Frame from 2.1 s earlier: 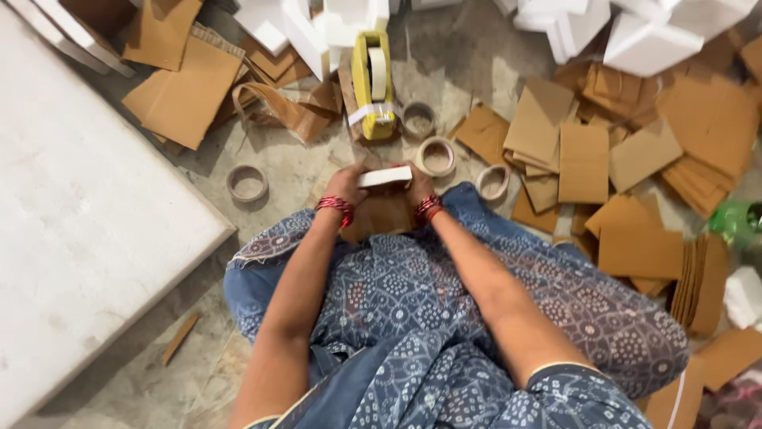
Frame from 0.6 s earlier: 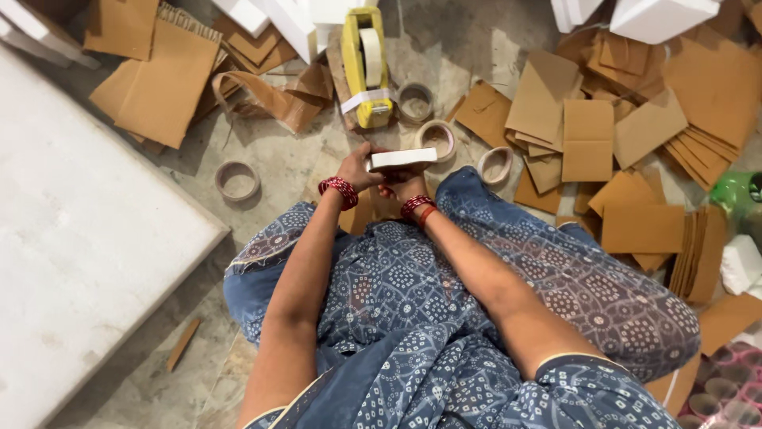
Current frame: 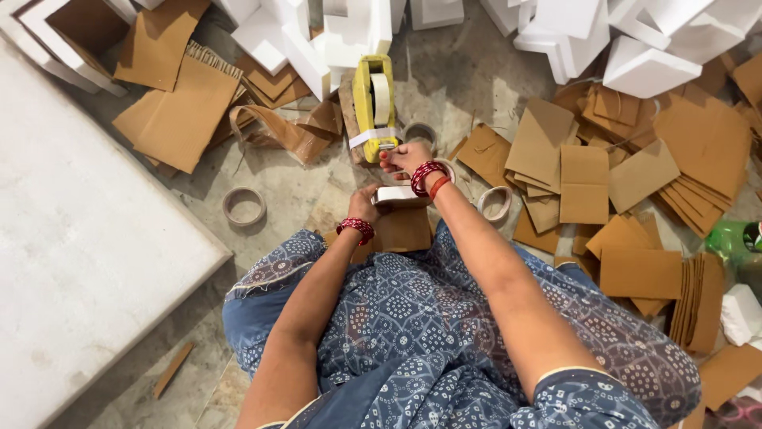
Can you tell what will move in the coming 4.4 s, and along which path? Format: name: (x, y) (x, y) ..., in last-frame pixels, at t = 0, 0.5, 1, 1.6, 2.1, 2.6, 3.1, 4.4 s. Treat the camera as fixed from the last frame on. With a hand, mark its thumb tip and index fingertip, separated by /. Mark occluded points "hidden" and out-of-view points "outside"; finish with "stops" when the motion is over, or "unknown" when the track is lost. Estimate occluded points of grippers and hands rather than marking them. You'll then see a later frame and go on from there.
white foam corner lined with cardboard: (399, 198) (395, 204) (404, 207) (406, 203) (402, 193) (409, 206) (412, 202) (397, 221)
left hand: (393, 204)/(386, 188) (396, 209)/(376, 193) (390, 216)/(391, 196) (382, 200)/(389, 181) (386, 198)/(388, 179) (383, 210)/(387, 185) (390, 207)/(385, 189) (397, 229)/(403, 219)
right hand: (385, 153)/(385, 157) (398, 190)/(401, 187) (410, 219)/(419, 200) (398, 138)/(398, 137) (406, 207)/(402, 210) (401, 228)/(399, 228) (388, 228)/(391, 226) (424, 188)/(429, 181)

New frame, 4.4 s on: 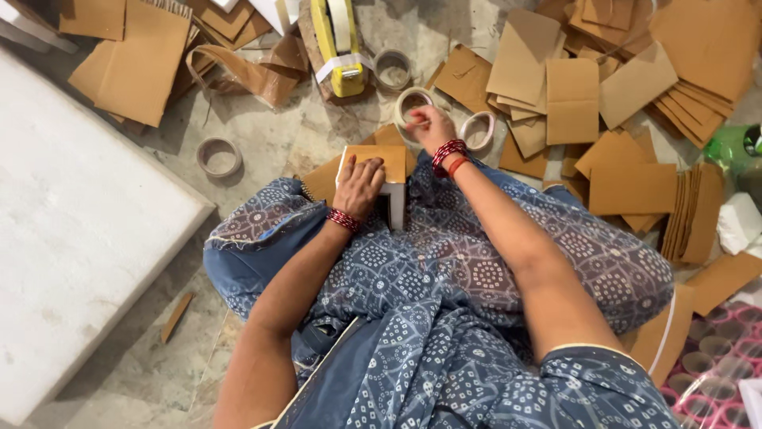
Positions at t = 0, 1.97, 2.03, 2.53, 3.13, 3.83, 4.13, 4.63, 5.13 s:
white foam corner piece: outside outside outside outside outside (439, 67) (426, 78) (427, 77) (429, 100)
long brown cardboard sheet: (333, 174) (333, 174) (333, 174) (333, 174) (369, 160) (369, 144) stops
left hand: (378, 182)/(382, 170) (319, 173)/(315, 167) (324, 175)/(319, 168) (318, 162)/(304, 152) (320, 169)/(311, 159) (313, 146)/(305, 133) (318, 140)/(301, 118) (322, 142)/(297, 119) (326, 140)/(295, 116)

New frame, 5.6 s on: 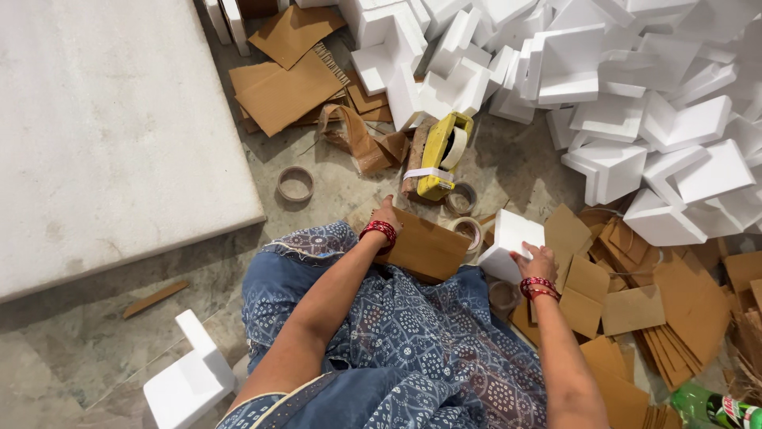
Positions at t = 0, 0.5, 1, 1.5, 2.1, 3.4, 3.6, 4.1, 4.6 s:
white foam corner piece: (512, 244) (507, 242) (472, 240) (462, 237) (449, 232) (445, 239) (440, 240) (438, 238) (429, 235)
long brown cardboard sheet: (425, 247) (423, 246) (418, 245) (413, 253) (405, 241) (394, 238) (392, 237) (389, 238) (398, 228)
left hand: (400, 223)/(387, 194) (398, 224)/(385, 191) (405, 226)/(395, 215) (385, 228)/(381, 220) (385, 220)/(379, 210) (387, 220)/(379, 211) (387, 219)/(379, 210) (406, 229)/(401, 219) (429, 248)/(406, 220)
right hand: (513, 251)/(525, 240) (507, 243)/(541, 237) (472, 248)/(496, 243) (461, 256)/(482, 246) (457, 246)/(468, 232) (438, 251)/(454, 241) (430, 251)/(451, 241) (409, 251)/(428, 240) (406, 268)/(406, 240)

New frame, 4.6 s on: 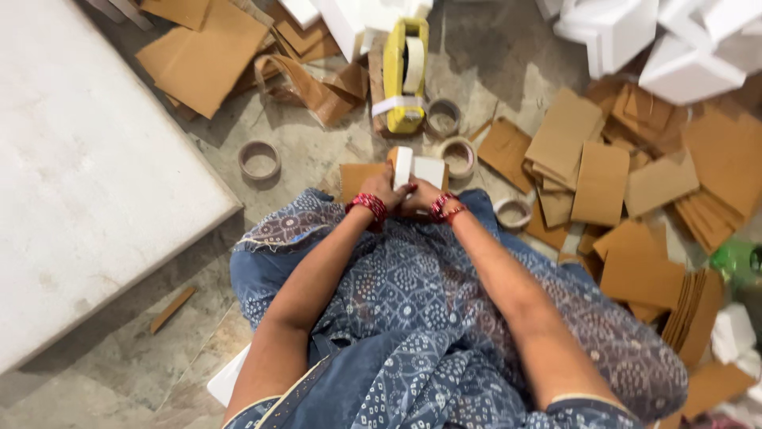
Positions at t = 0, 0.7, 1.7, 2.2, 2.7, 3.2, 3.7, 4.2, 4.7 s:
white foam corner piece: (414, 170) (410, 190) (405, 200) (408, 202) (414, 202) (399, 201) (402, 194) (400, 194) (406, 199)
long brown cardboard sheet: (392, 164) (424, 180) (422, 180) (421, 180) (428, 177) hidden hidden hidden hidden
left hand: (414, 186)/(386, 160) (395, 180)/(397, 172) (401, 175)/(412, 168) (402, 179)/(414, 174) (407, 180)/(420, 172) (395, 180)/(399, 174) (398, 179)/(409, 161) (400, 185)/(401, 171) (399, 181)/(410, 174)
right hand: (397, 210)/(392, 181) (415, 178)/(420, 155) (404, 180)/(400, 166) (411, 192)/(409, 169) (426, 170)/(418, 160) (401, 187)/(404, 167) (403, 187)/(413, 171) (398, 186)/(411, 167) (448, 206)/(456, 182)

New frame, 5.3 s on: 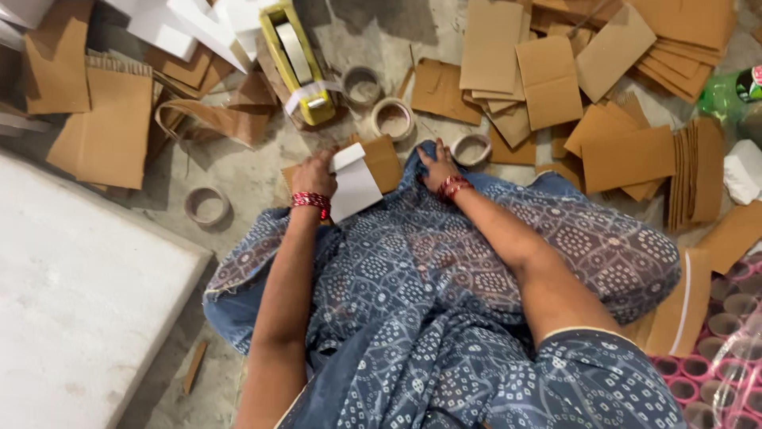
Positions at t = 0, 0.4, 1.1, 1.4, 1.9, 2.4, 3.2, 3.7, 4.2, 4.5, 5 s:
white foam corner piece: (351, 181) (355, 180) (350, 168) (347, 169) (347, 154) (358, 152) (348, 144) (346, 137) (344, 137) (345, 137) (352, 139)
creased brown cardboard piece: (549, 81) (566, 76) (570, 36) (395, 120) (352, 180) (353, 178) (351, 163) (336, 159) (333, 165) (332, 170) (336, 172)
left hand: (326, 171)/(335, 149) (335, 172)/(338, 148) (331, 158)/(338, 137) (329, 152)/(335, 141) (349, 154)/(343, 143) (341, 160)/(341, 148) (333, 151)/(334, 138) (337, 148)/(335, 129) (340, 146)/(340, 126) (339, 148)/(338, 127) (348, 149)/(345, 134)
right hand: (420, 179)/(417, 149) (496, 100)/(519, 72) (569, 39)/(583, 42) (433, 107)/(426, 99) (375, 171)/(370, 159) (364, 160)/(375, 148) (363, 137)/(343, 127) (362, 134)/(333, 121) (337, 73)/(346, 77) (356, 117)/(362, 121) (367, 152)/(373, 141)

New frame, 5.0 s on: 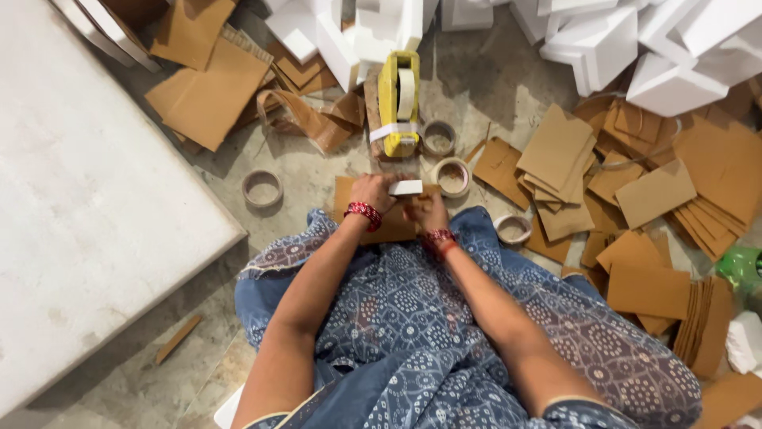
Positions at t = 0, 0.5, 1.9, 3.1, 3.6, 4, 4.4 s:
white foam corner piece: (402, 191) (406, 197) (404, 189) (421, 187) (429, 190) (418, 182) (425, 186)
creased brown cardboard piece: (392, 219) (398, 225) (398, 221) (413, 221) (410, 223) (402, 213) (406, 215)
left hand: (398, 199)/(400, 185) (397, 202)/(403, 186) (385, 199)/(387, 183) (409, 198)/(406, 177) (409, 197)/(412, 177) (398, 191)/(407, 172) (412, 193)/(413, 175)
right hand: (410, 206)/(419, 198) (428, 169)/(424, 167) (406, 197)/(409, 175) (418, 147)/(422, 148) (413, 207)/(413, 209) (406, 201)/(402, 194) (408, 201)/(409, 201)

